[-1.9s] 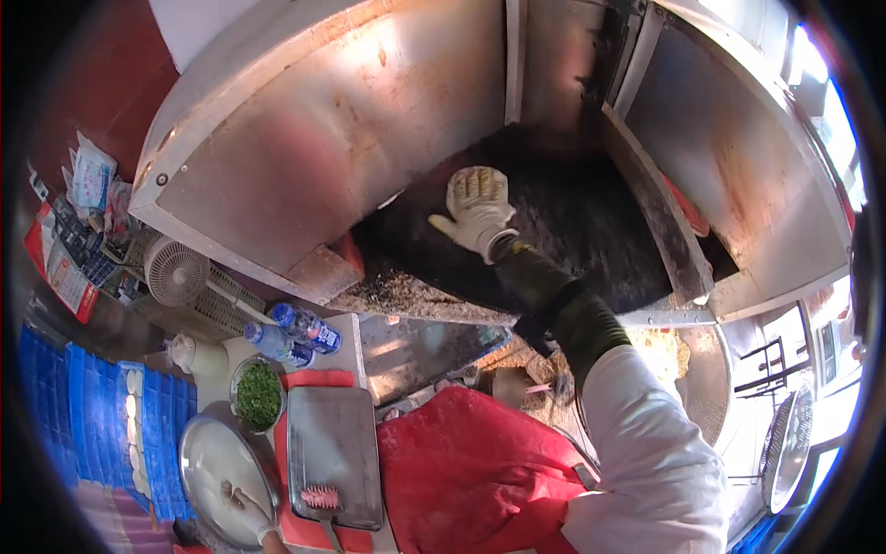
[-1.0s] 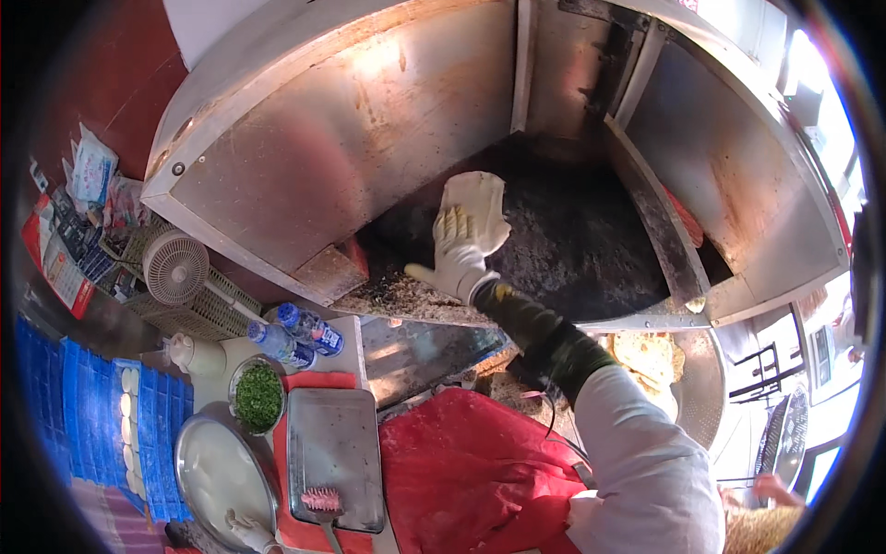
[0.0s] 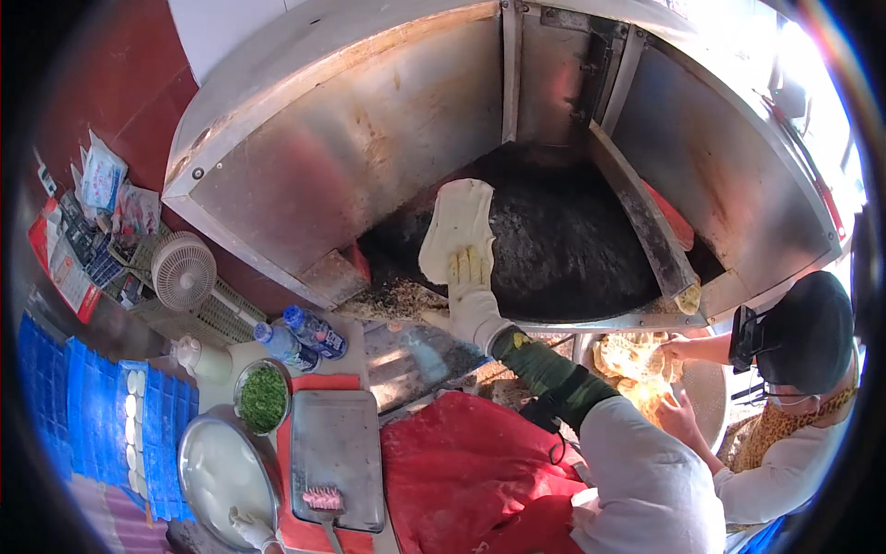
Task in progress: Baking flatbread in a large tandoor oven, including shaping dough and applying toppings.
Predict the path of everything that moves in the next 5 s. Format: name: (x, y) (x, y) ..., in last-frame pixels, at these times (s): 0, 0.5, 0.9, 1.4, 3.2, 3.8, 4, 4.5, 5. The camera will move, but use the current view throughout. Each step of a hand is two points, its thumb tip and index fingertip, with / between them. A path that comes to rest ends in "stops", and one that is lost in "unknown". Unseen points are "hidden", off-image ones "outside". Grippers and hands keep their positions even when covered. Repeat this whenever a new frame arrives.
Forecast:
flatbread dough: (460, 231) (448, 236) (455, 226) (442, 228) (415, 225) stops
left hand: (244, 517)/(233, 513) (248, 525)/(235, 519) (250, 524)/(236, 517) (248, 524)/(236, 519) (244, 518)/(231, 514) (256, 523)/(239, 512) (255, 523)/(239, 512) (249, 526)/(235, 517) (282, 534)/(262, 518)
right hand: (427, 317)/(456, 259) (441, 222)/(470, 184) (387, 270)/(420, 221) (405, 309)/(435, 254) (285, 443)/(275, 428) (262, 401)/(263, 399) (264, 402)/(263, 402) (428, 237)/(425, 229) (435, 237)/(432, 229)

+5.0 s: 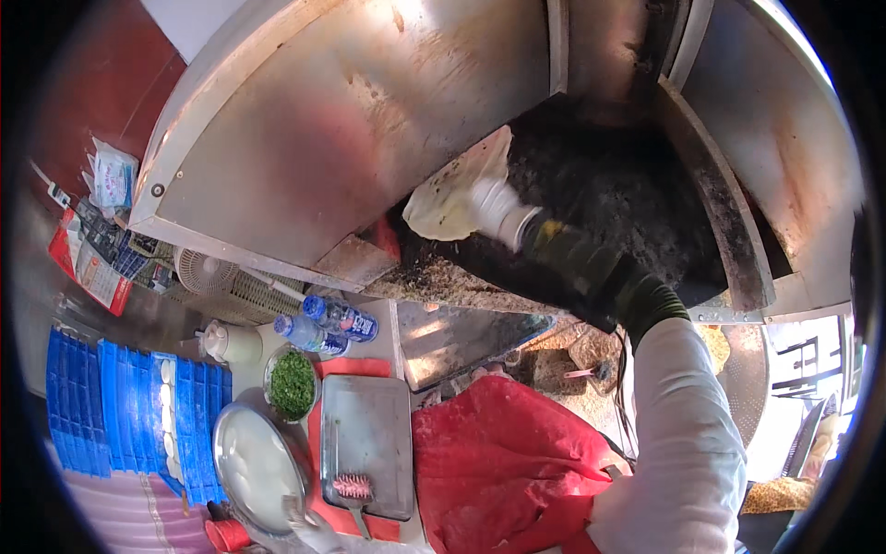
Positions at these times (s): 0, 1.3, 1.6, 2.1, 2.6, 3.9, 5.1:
pink spiked dough roller: (353, 494) (443, 243) (371, 470) (356, 495) stops
flatbread dough: hidden hidden hidden hidden hidden (372, 419) (485, 208)
left hand: (310, 517)/(291, 503) (436, 322)/(436, 277) (392, 515)/(376, 486) (290, 483)/(271, 464) (290, 449)/(285, 441) (380, 436)/(366, 420) (474, 243)/(472, 224)
right hand: (474, 203)/(470, 193) (483, 192)/(469, 164) (497, 154)/(493, 142) (475, 277)/(451, 244) (472, 377)/(445, 343) (388, 434)/(357, 407) (493, 182)/(494, 154)

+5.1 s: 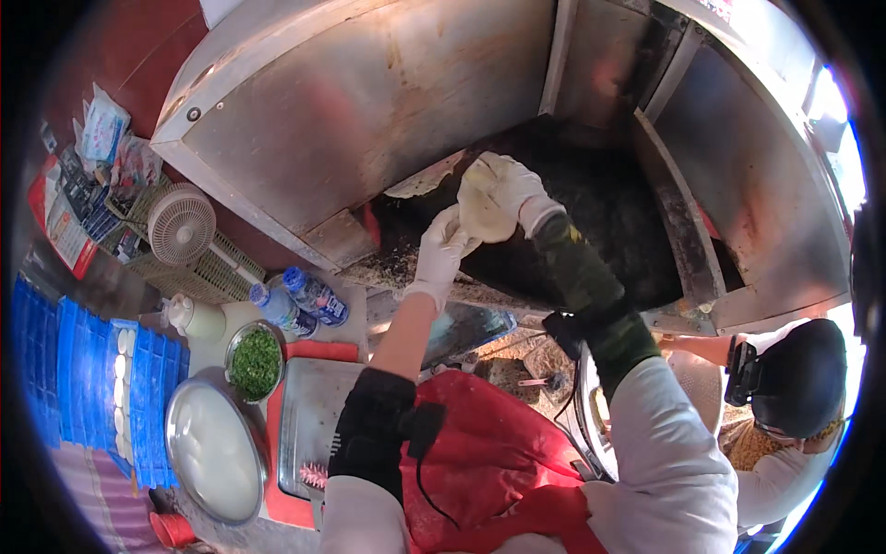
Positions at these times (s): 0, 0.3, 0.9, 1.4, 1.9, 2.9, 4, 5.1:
flatbread dough: (486, 204) (511, 188) (532, 180) (521, 193) (512, 186) (495, 192) (487, 187) (480, 188)
left hand: (475, 231)/(474, 215) (380, 295)/(377, 274) (305, 344)/(299, 332) (259, 404)/(255, 397) (235, 467)/(241, 457) (242, 472)/(235, 465) stops
right hand: (495, 183)/(499, 159) (493, 196)/(508, 178) (485, 197)/(516, 162) (476, 263)/(508, 210) (460, 210)/(499, 175) (450, 273)/(487, 226) (454, 227)/(497, 183) (399, 244)/(428, 210)

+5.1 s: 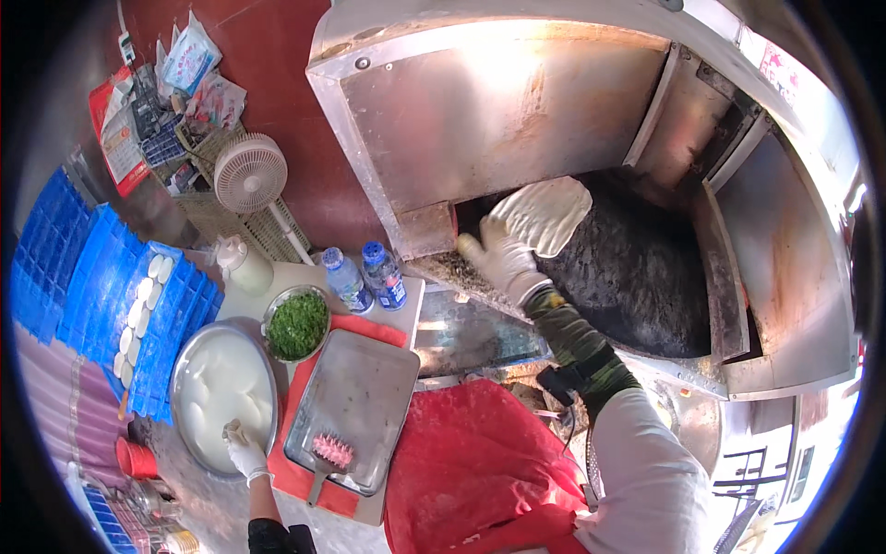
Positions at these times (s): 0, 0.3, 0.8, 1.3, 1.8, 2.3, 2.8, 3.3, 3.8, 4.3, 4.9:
pink spiked dough roller: (328, 458) (328, 458) (328, 458) (328, 458) (328, 458) (328, 458) (313, 463) (500, 211) hidden hidden hidden
flatbread dough: (543, 215) (539, 211) (525, 196) stops
left hand: (243, 436)/(237, 427) (246, 437)/(238, 425) (251, 437)/(232, 424) (251, 438)/(234, 425) (242, 435)/(233, 424) (295, 466)/(286, 445) (310, 499)/(303, 484) (470, 273)/(478, 234) (378, 388)/(371, 362) (330, 354)/(326, 336) (285, 362)/(284, 353)
right hand: (460, 248)/(490, 224) (518, 257)/(524, 234) (318, 346)/(312, 340) (304, 326)/(299, 327) (513, 237)/(506, 230) (482, 230)/(474, 223) (494, 217)/(500, 202) (553, 224)/(555, 205) (480, 211)/(503, 181) (435, 305)/(455, 257) (447, 330)/(448, 311)

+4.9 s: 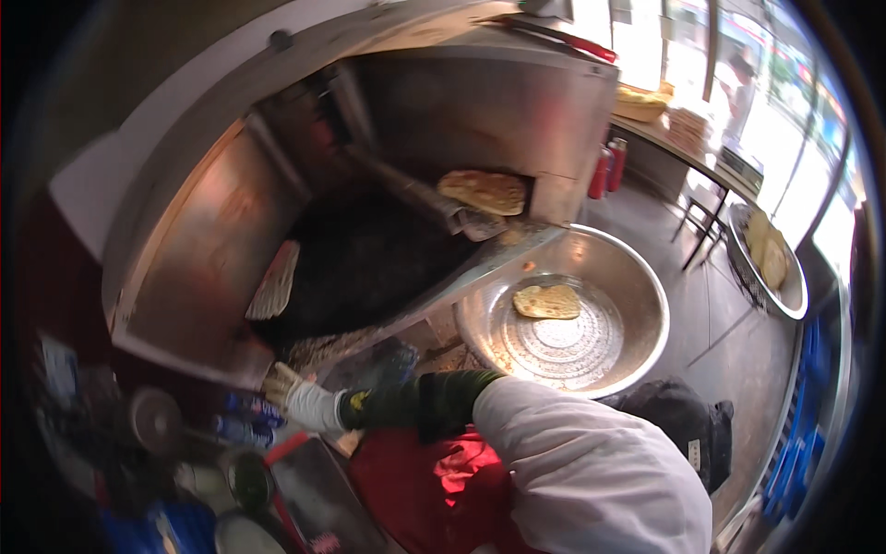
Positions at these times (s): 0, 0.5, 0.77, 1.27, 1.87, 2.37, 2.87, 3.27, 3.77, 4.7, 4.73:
flatbread dough: hidden hidden hidden hidden outside outside (313, 487) (328, 503) (286, 330) (300, 278) (299, 278)
left hand: (271, 524)/(267, 520) outside outside outside outside outside (313, 494)/(315, 497) (324, 509)/(316, 508) (269, 355)/(275, 347) outside outside
right hand: (287, 418)/(277, 408) (271, 435)/(274, 451) (254, 454)/(259, 482) (275, 356)/(259, 337) (298, 289)/(285, 285) (301, 467)/(289, 463) (322, 488)/(298, 482) (323, 494)/(325, 489) (279, 323)/(276, 319) (286, 312)/(288, 267) (289, 309)/(290, 265)

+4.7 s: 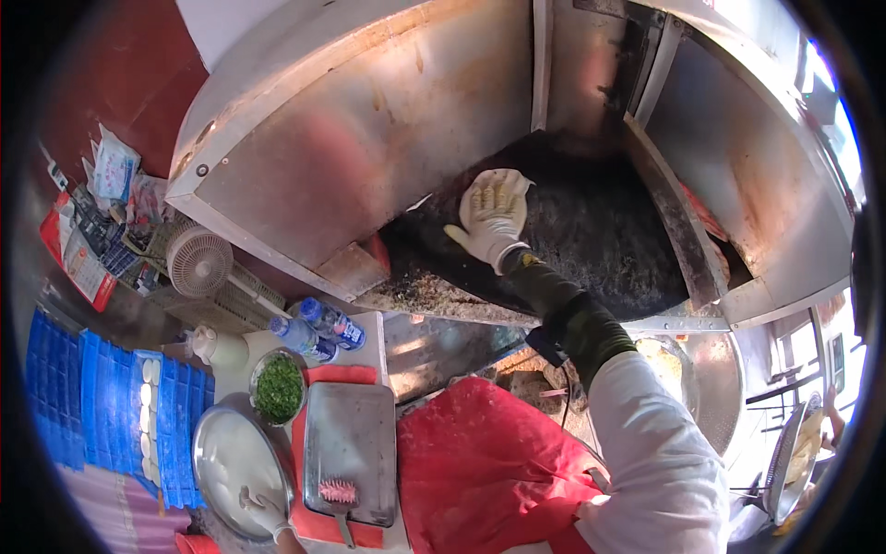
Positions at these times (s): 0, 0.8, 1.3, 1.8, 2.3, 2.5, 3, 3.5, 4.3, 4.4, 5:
flatbread dough: (496, 199) (507, 206) (492, 212) (495, 214) (486, 219) (494, 225) (486, 214) (484, 218) (498, 197) stops
flatbread dough: hidden hidden hidden hidden hidden hidden hidden hidden (340, 417) (357, 413) (370, 403)
left hand: (257, 499)/(245, 489) (264, 497)/(252, 491) (266, 493)/(256, 488) (267, 491)/(255, 486) (270, 488)/(255, 483) (276, 480)/(263, 469) (268, 470)/(269, 471) (268, 484)/(268, 482) (324, 429)/(328, 420) (343, 418)/(344, 416) (340, 414)/(343, 407)
right hand: (462, 226)/(493, 179) (445, 254)/(473, 203) (485, 287)/(515, 235) (460, 302)/(484, 240) (485, 190)/(502, 171) (457, 196)/(483, 166) (421, 301)/(442, 237) (469, 198)/(489, 163) (373, 382)/(356, 358) (362, 412)/(344, 385) (365, 410)/(365, 403)

